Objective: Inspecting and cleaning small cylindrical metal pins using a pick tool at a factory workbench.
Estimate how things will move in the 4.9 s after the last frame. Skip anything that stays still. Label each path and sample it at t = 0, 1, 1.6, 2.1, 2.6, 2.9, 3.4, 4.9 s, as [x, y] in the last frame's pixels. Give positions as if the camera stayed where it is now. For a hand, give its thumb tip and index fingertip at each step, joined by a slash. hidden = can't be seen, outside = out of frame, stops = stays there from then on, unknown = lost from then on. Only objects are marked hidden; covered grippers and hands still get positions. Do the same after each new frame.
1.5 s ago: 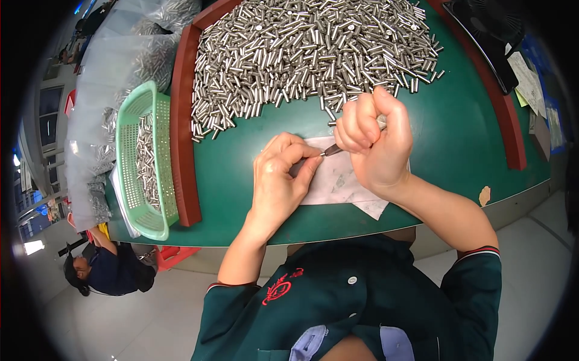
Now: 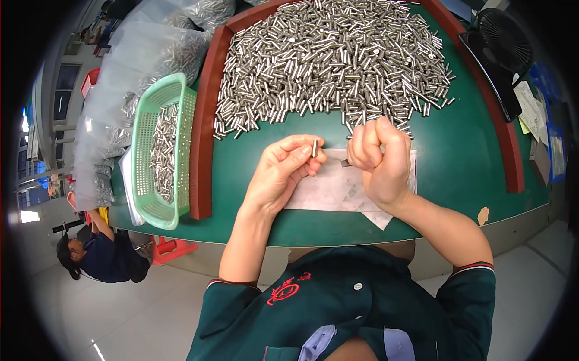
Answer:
small steel pin: hidden hidden [325, 128] [313, 126] hidden hidden hidden hidden
small steel pin: hidden hidden [332, 117] [332, 117] [332, 117] [333, 118] [319, 123] hidden
left hand: [307, 148]/[318, 143] [323, 128]/[323, 124] [319, 124]/[325, 127] [309, 117]/[322, 118] [325, 124]/[320, 118] [329, 124]/[319, 123] [313, 123]/[322, 121] [320, 127]/[314, 123]
right hand: [375, 120]/[378, 161] [355, 170]/[362, 194] [375, 129]/[378, 167] [378, 120]/[381, 161] stops

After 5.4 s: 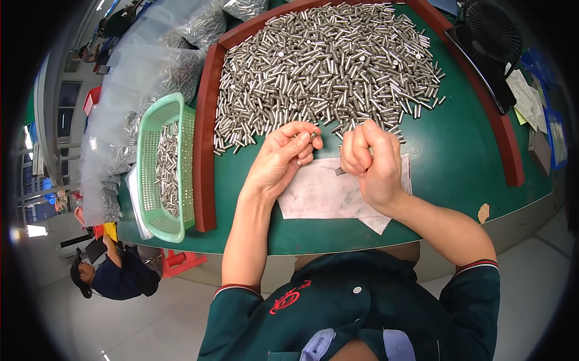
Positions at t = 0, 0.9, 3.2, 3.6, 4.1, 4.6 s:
small steel pin: [313, 135] [293, 161] hidden hidden hidden hidden
left hand: [306, 133]/[315, 130] [282, 117]/[297, 131] [291, 130]/[285, 130] [301, 128]/[295, 130] [299, 142]/[294, 140] [294, 140]/[293, 137]
right hand: [361, 124]/[367, 163] [364, 122]/[370, 162] [362, 122]/[368, 160] [362, 116]/[369, 156] [349, 123]/[352, 160] [354, 123]/[356, 162]

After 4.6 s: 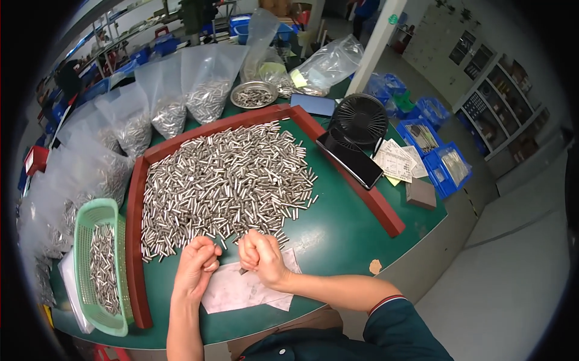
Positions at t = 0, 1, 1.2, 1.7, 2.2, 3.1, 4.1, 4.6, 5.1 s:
small steel pin: hidden [216, 238] [217, 239] [227, 257] [237, 273] [237, 274] [217, 271] hidden hidden
small steel pin: hidden hidden hidden [220, 245] [220, 245] [220, 245] [220, 245] [220, 245] [235, 267]
left hand: [208, 246]/[207, 244] [212, 236]/[220, 236] [213, 237]/[220, 236] [236, 274]/[230, 267] [233, 278]/[228, 280] [233, 278]/[229, 280] [211, 269]/[222, 267] [204, 253]/[213, 262] [228, 273]/[225, 272]
right hand: [249, 230]/[255, 257] [259, 221]/[266, 248] [259, 221]/[265, 248] [256, 222]/[263, 249] [256, 227]/[264, 251] [253, 230]/[261, 258] unknown

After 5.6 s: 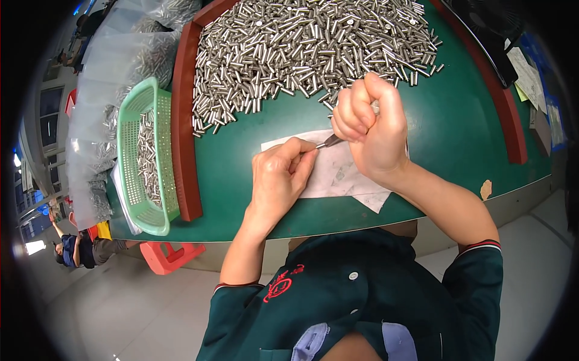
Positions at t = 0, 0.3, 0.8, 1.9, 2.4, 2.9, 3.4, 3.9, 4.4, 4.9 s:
small steel pin: [320, 145] [320, 146] [320, 145] [281, 135] [279, 136] hidden hidden hidden hidden hidden
left hand: [309, 154]/[305, 154] [310, 154]/[305, 154] [309, 152]/[306, 151] [271, 132]/[293, 125] [268, 129]/[285, 130] [123, 166]/[110, 162] [282, 98]/[281, 90] [312, 150]/[308, 149] stops
right hand: [366, 75]/[371, 120] [361, 83]/[364, 129] [345, 101]/[352, 144] [351, 84]/[361, 130] [353, 81]/[361, 126] [348, 86]/[361, 128] [348, 87]/[361, 128] [366, 80]/[369, 126] [365, 79]/[368, 124] [347, 101]/[352, 144]

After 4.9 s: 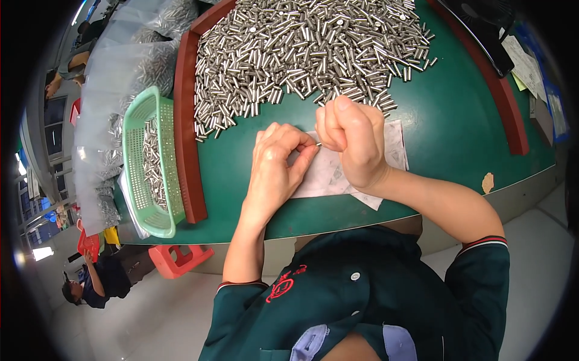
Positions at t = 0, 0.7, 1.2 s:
small steel pin: [318, 144] [294, 137] hidden
left hand: [310, 150]/[304, 148] [285, 138]/[291, 133] [276, 111]/[286, 123]
right hand: [337, 101]/[346, 142] [343, 90]/[355, 129] [335, 116]/[347, 150]

